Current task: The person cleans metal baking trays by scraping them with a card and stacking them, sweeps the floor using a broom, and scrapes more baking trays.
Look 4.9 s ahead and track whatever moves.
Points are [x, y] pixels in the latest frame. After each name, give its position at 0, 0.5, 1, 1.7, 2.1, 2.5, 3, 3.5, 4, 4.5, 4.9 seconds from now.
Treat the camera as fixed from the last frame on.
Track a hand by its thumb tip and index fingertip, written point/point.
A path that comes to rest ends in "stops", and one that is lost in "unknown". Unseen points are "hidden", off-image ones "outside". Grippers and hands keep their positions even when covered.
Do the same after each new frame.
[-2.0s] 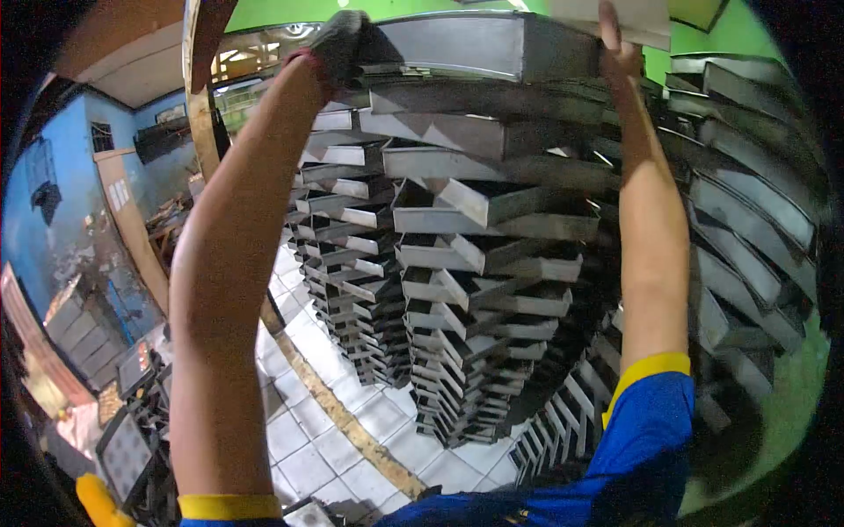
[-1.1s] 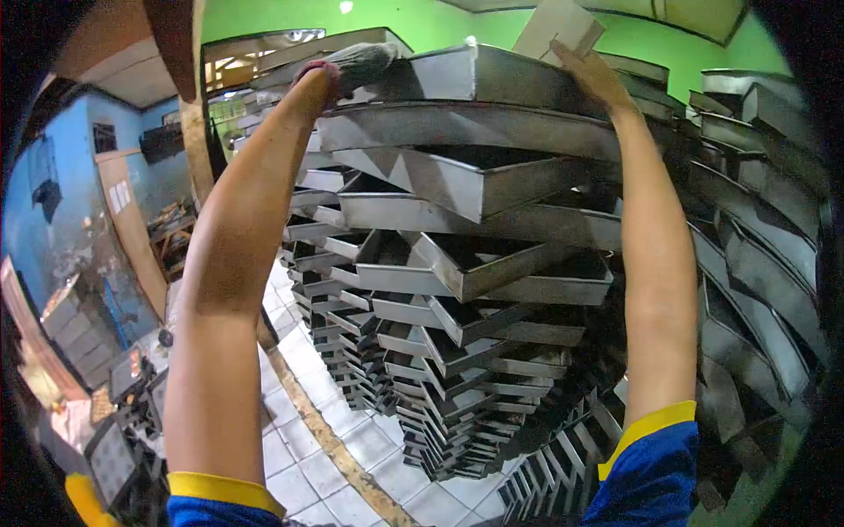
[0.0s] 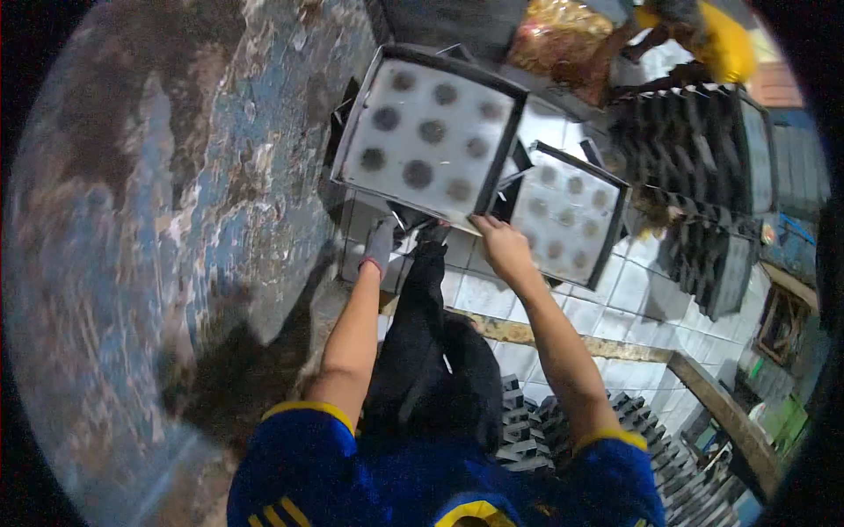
flat scraper card: [464, 225] [444, 94] [403, 86] [674, 229] [736, 510] hidden hidden hidden hidden hidden [632, 342]
metal baking tray with dark spots: [430, 133] [410, 111] [412, 108] [738, 181] hidden hidden hidden hidden hidden hidden hidden
left hand: [393, 223]/[400, 224] [409, 197]/[416, 203] [406, 206]/[412, 204] [495, 239]/[485, 203] [688, 437]/[714, 388] [703, 517]/[706, 509] unknown
right hand: [491, 243]/[482, 223] [458, 112]/[459, 106] [421, 93]/[425, 91] [662, 267]/[678, 242] unknown

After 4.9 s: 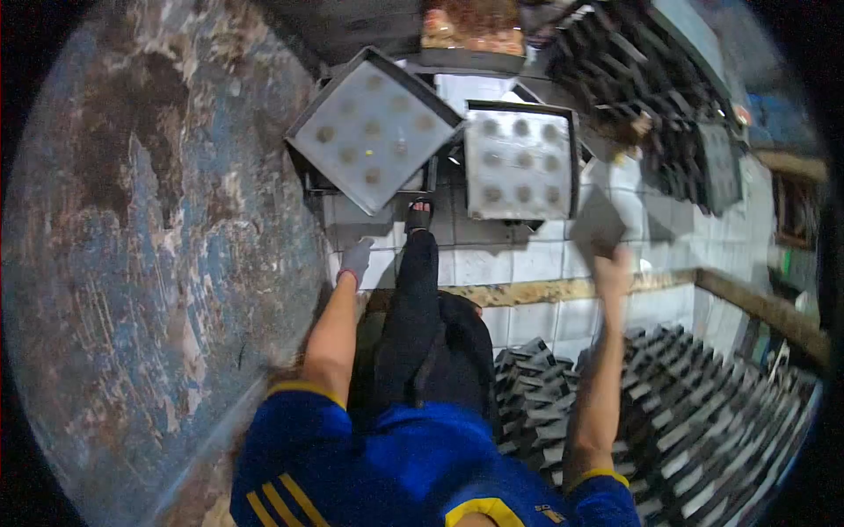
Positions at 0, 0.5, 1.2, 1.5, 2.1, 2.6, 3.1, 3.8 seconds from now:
flat scraper card: [597, 227] [341, 159] [367, 60] [408, 104] [351, 151] [598, 123] outside hidden
metal baking tray with light brown spots: [373, 129] [359, 114] [369, 130] [370, 123] [350, 89] [598, 55] [768, 287] hidden
left hand: [370, 239]/[371, 244] [312, 159]/[323, 158] [341, 183]/[344, 186] [339, 176]/[340, 178] [321, 153]/[320, 153] [447, 170]/[400, 116] [661, 265]/[674, 236] unknown
right hand: [595, 266]/[607, 246] [343, 159]/[343, 148] [360, 107]/[362, 104] [416, 116]/[412, 101] [366, 158]/[368, 153] [583, 124]/[581, 115] [693, 526]/outside unknown

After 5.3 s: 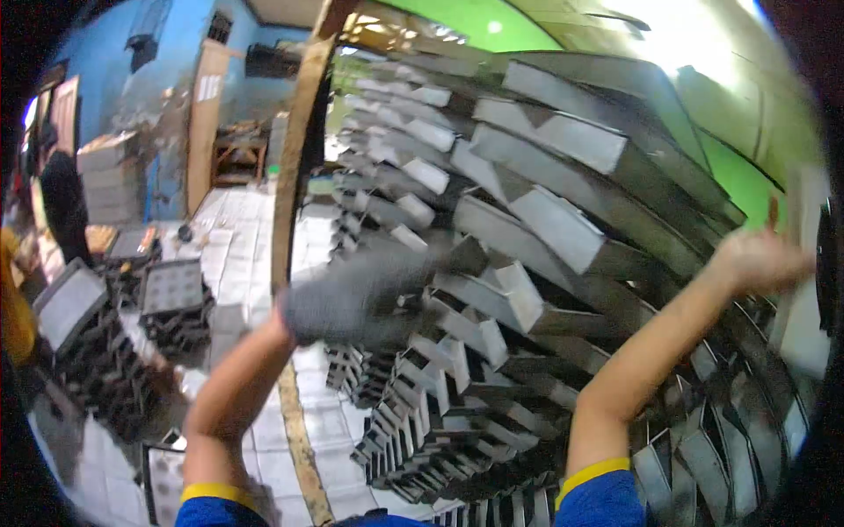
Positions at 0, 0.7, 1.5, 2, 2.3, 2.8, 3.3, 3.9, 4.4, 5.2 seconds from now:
flat scraper card: [804, 277] outside hidden hidden hidden hidden hidden hidden hidden [321, 367]
metal baking tray with dark spots: outside outside hidden [65, 359] [59, 258] outside [658, 57] hidden hidden hidden
left hand: [430, 318]/[458, 265] outside unknown
right hand: [805, 241]/[805, 218] outside unknown

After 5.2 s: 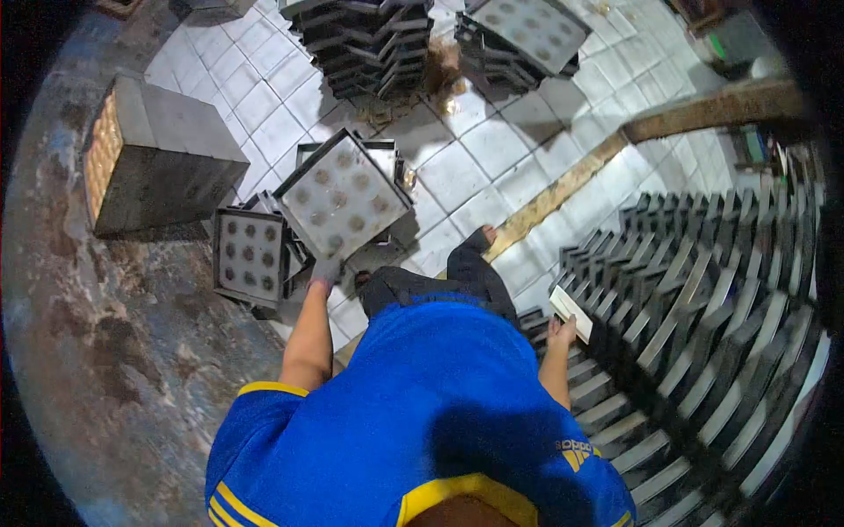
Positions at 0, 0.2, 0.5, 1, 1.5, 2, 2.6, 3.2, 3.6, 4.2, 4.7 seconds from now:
flat scraper card: [571, 314] [614, 241] [601, 146] [554, 89] [495, 36] [598, 4] [689, 20] outside outside outside outside
left hand: [346, 253]/[344, 255] [379, 274]/[382, 280] [431, 217]/[430, 225] [457, 137]/[448, 143] [545, 223]/[541, 223] [601, 18]/[593, 28] outside outside outside outside outside
right hand: [576, 312]/[566, 313] [617, 241]/[613, 247] [604, 147]/[606, 156] [581, 81]/[584, 90] [512, 36]/[515, 40] [611, 2]/[601, 8] [694, 22]/[691, 25] outside outside outside outside

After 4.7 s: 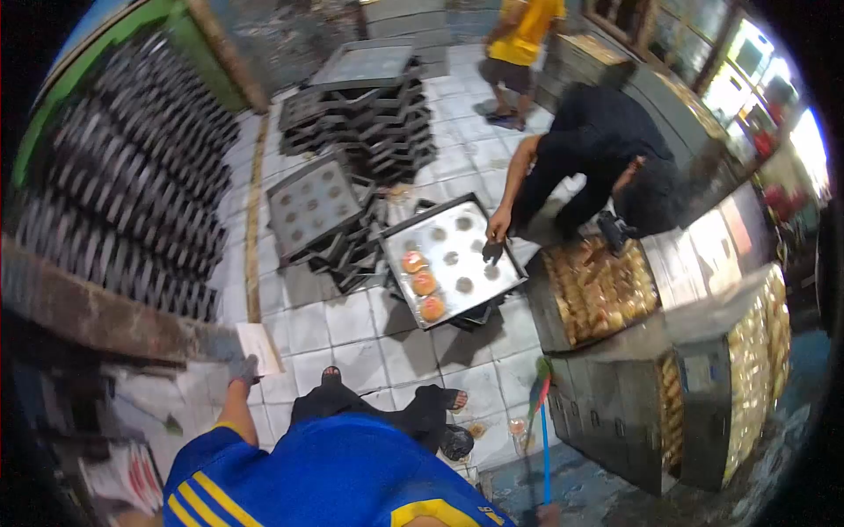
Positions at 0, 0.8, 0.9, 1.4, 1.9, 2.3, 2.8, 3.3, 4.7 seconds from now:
flat scraper card: [260, 349] [222, 403] [221, 402] [192, 352] [179, 307] [173, 266] [162, 212] [179, 186] [181, 136]
broom with blue handle: [545, 441] [331, 338] [301, 321] [235, 283] [288, 209] [258, 185] [236, 192] [274, 163] [256, 132]
left hand: [253, 356]/[253, 360] [223, 409]/[225, 413] [221, 409]/[225, 413] [189, 354]/[195, 359] [176, 305]/[182, 312] [171, 267]/[175, 272] [159, 213]/[161, 217] [177, 185]/[178, 190] [184, 133]/[184, 137]
right hand: [542, 502]/[543, 505] [266, 372]/[275, 375] [238, 341]/[246, 345] [210, 256]/[214, 256] [248, 191]/[251, 190] [216, 165]/[219, 163] [210, 158]/[213, 158] [229, 120]/[231, 120] [233, 96]/[235, 97]

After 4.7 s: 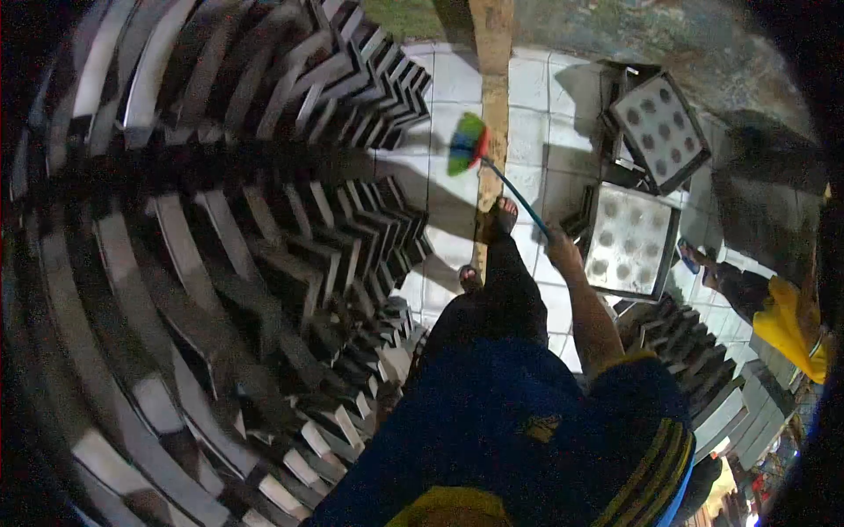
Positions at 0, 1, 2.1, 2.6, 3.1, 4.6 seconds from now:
flat scraper card: [396, 365] [399, 300] [391, 341] [398, 355] [390, 377] [429, 414]
broom with blue handle: [508, 187] [558, 104] [579, 169] [530, 313] [527, 285] [554, 438]
left hand: [402, 359]/[403, 364] [398, 345]/[397, 352] [396, 356]/[393, 360] [393, 369]/[386, 367] [380, 388]/[383, 385] [425, 423]/[420, 417]
right hand: [548, 238]/[546, 228] [579, 183]/[583, 179] [577, 231]/[574, 235] [535, 375]/[541, 364] [533, 342]/[536, 330] [534, 481]/[541, 472]

